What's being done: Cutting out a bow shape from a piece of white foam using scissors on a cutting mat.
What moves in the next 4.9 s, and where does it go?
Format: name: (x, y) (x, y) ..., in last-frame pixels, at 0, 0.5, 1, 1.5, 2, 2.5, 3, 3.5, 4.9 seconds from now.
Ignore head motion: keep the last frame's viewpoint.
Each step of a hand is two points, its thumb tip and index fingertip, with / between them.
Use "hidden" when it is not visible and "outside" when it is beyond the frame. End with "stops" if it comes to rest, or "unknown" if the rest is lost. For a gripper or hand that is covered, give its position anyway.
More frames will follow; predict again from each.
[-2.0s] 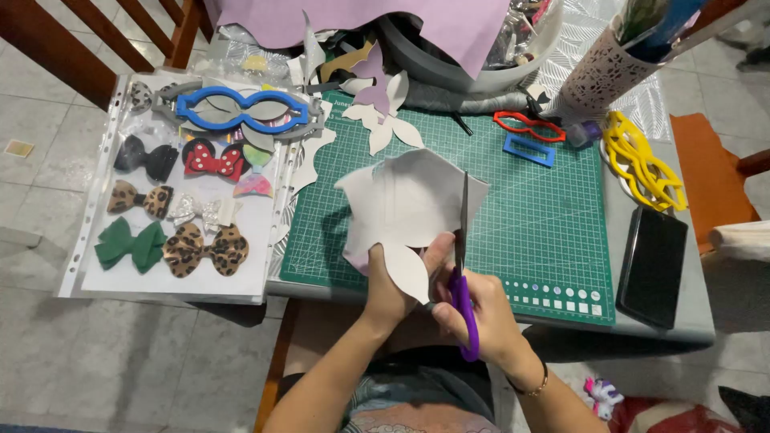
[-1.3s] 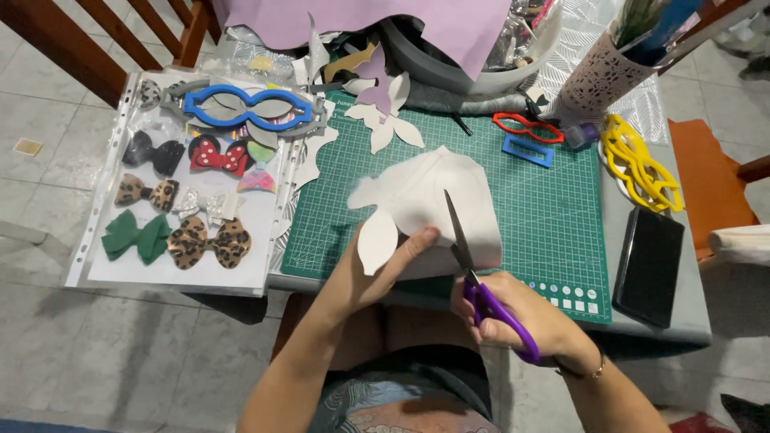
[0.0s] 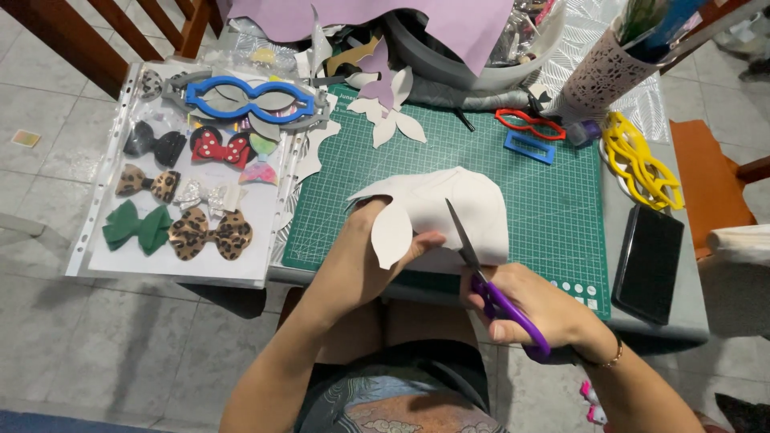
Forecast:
purple-handled scissors: (479, 277) (479, 282) (472, 282) (466, 284) (464, 284) (464, 283) (462, 280) (465, 281) (466, 273)
white foam sheet with lilac back: (436, 214) (438, 215) (441, 215) (436, 216) (437, 205) (436, 205) (439, 210) (443, 212) (452, 213)
left hand: (442, 240)/(412, 217) (444, 244)/(420, 215) (446, 247)/(430, 226) (439, 248)/(420, 224) (441, 248)/(415, 212) (438, 245)/(415, 203) (440, 248)/(414, 207) (437, 243)/(419, 194) (438, 246)/(429, 175)
right hand: (480, 333)/(484, 312) (473, 336)/(484, 318) (468, 331)/(474, 323) (466, 331)/(470, 326) (451, 337)/(454, 321) (454, 329)/(454, 327) (454, 329)/(457, 319) (458, 332)/(469, 325) (468, 326)/(473, 311)

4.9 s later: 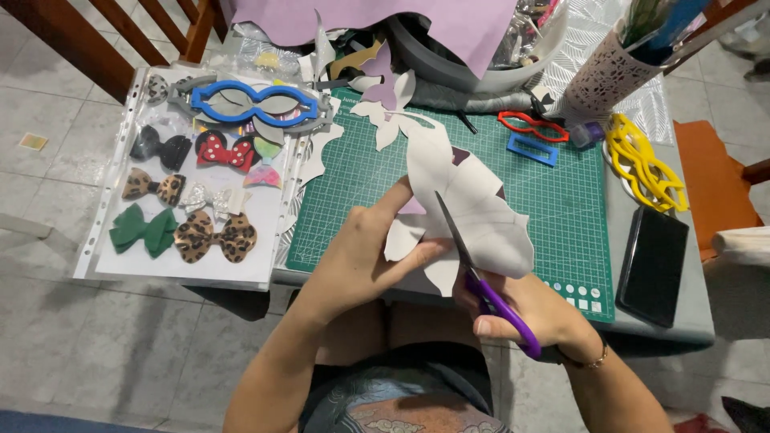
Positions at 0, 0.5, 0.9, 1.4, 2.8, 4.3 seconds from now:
purple-handled scissors: (472, 274) (472, 278) (472, 276) (476, 280) (462, 278) (436, 295)
white foam sheet with lilac back: (457, 214) (459, 217) (460, 219) (460, 222) (447, 228) (420, 244)
left hand: (444, 247)/(434, 177) (449, 245)/(442, 189) (451, 252)/(447, 187) (452, 257)/(449, 189) (426, 235)/(436, 188) (420, 252)/(425, 240)
right hand: (474, 328)/(478, 312) (486, 338)/(468, 315) (480, 332)/(477, 315) (478, 335)/(488, 316) (451, 318)/(470, 313) (418, 321)/(426, 322)

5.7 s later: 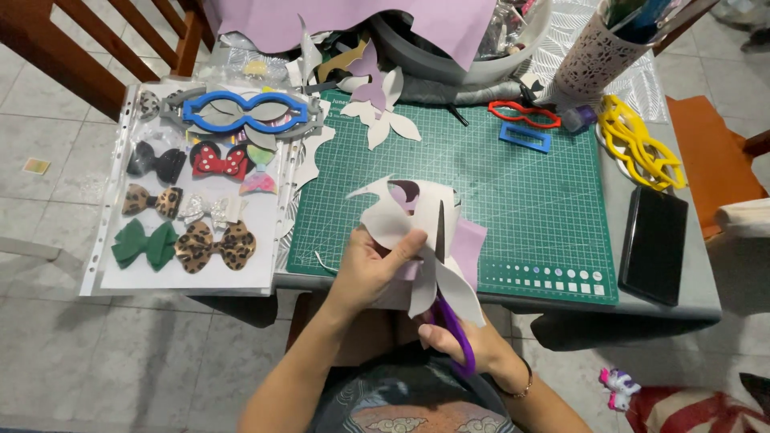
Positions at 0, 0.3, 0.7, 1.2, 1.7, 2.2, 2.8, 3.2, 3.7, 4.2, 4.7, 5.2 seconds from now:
purple-handled scissors: (442, 295) (446, 292) (445, 293) (447, 291) (445, 293) (437, 289) (441, 288) (436, 289) (434, 285) (433, 285) (437, 279) (439, 278)
left hand: (422, 237)/(422, 246) (421, 243)/(429, 240) (418, 244)/(417, 244) (415, 243)/(405, 248) (412, 247)/(402, 254) (416, 255)/(404, 267) (416, 256)/(405, 267) (423, 244)/(408, 219) (418, 253)/(409, 234) (411, 252)/(402, 215) (413, 257)/(408, 249) (413, 252)/(397, 186)
right hand: (421, 328)/(427, 338) (428, 331)/(419, 299) (422, 327)/(423, 334) (426, 328)/(407, 278) (426, 330)/(419, 305) (410, 324)/(421, 324) (416, 324)/(424, 324) (410, 323)/(421, 322) (414, 327)/(418, 321) (415, 328)/(413, 305) (414, 328)/(425, 317) (419, 316)/(423, 322)

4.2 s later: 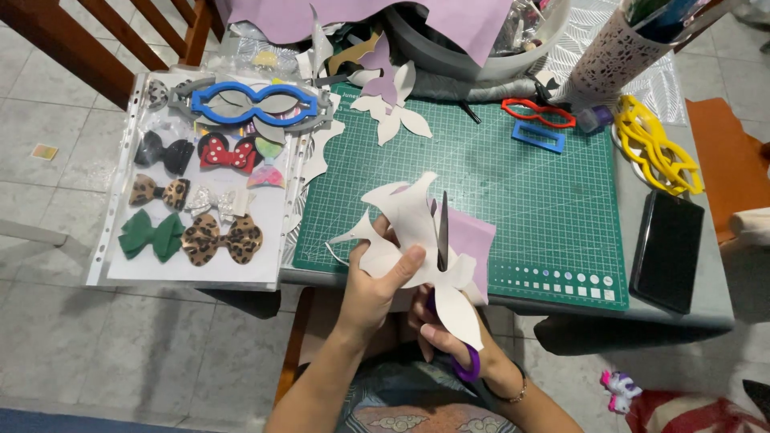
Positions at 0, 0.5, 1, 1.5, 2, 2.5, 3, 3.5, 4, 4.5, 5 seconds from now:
purple-handled scissors: (440, 284) (445, 278) (447, 277) (448, 276) (450, 276) (451, 275) (452, 273) (455, 272) (455, 270) (453, 270) (449, 273)
left hand: (420, 250)/(411, 212) (422, 255)/(416, 246) (422, 250)/(407, 181) (429, 236)/(407, 208) (429, 239)/(401, 244) (426, 232)/(414, 186) (427, 240)/(417, 243) (433, 246)/(419, 179) (430, 247)/(422, 161) (430, 242)/(407, 237) (433, 237)/(416, 236)
right hand: (421, 327)/(420, 303) (421, 326)/(432, 316) (425, 314)/(429, 321) (430, 318)/(430, 315) (426, 315)/(407, 288) (447, 331)/(447, 328) (444, 321)/(434, 310) (441, 318)/(451, 328) (446, 317)/(450, 314) (437, 313)/(452, 315) (433, 317)/(427, 306)

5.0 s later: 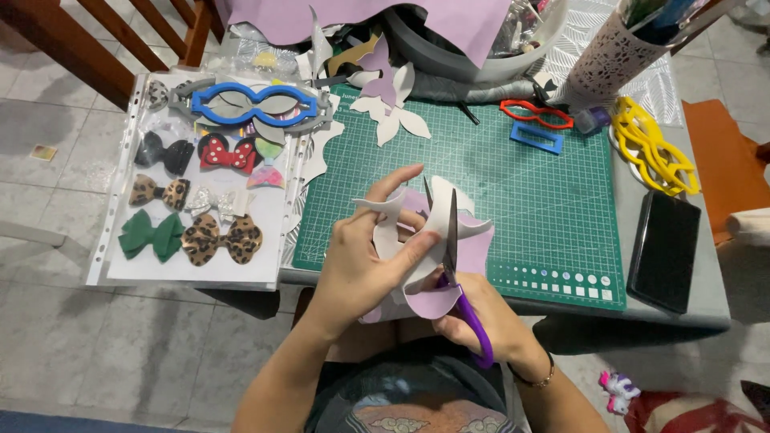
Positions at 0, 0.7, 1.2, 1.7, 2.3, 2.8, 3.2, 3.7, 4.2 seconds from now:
purple-handled scissors: (451, 274) (455, 274) (457, 273) (467, 273) (474, 273) (489, 235) (468, 230) (476, 250) (476, 244)
white foam sheet with lilac back: (430, 243) (431, 246) (435, 243) (426, 246) (427, 245) (437, 208) (448, 181) (432, 169) (432, 170)
left hand: (435, 238)/(418, 237) (442, 237)/(430, 237) (444, 234)/(432, 232) (437, 246)/(410, 153) (441, 241)/(422, 155) (429, 226)/(438, 198) (453, 195)/(444, 174) (445, 202)/(432, 180) (443, 211)/(417, 161)
right hand: (435, 318)/(429, 307) (432, 316)/(438, 313) (437, 314)/(429, 307) (456, 318)/(468, 314) (461, 314)/(484, 314) (459, 276)/(474, 286) (433, 263)/(446, 271) (456, 296)/(474, 300) (460, 289)/(474, 283)

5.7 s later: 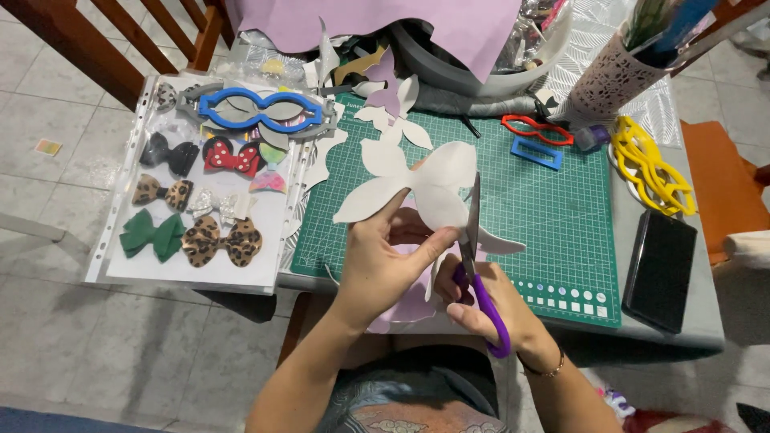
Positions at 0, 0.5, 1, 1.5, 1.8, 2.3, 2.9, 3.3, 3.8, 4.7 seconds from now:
white foam sheet with lilac back: (427, 190) (434, 189) (427, 188) (423, 190) (426, 199) (425, 198) (426, 198) (426, 198) (433, 208) (434, 207)
left hand: (455, 231)/(422, 174) (453, 228)/(439, 198) (452, 229)/(425, 157) (442, 224)/(419, 155) (443, 231)/(431, 222) (444, 230)/(431, 228) (445, 229)/(423, 239) (441, 230)/(436, 178) (450, 237)/(425, 222) (453, 234)/(431, 220)

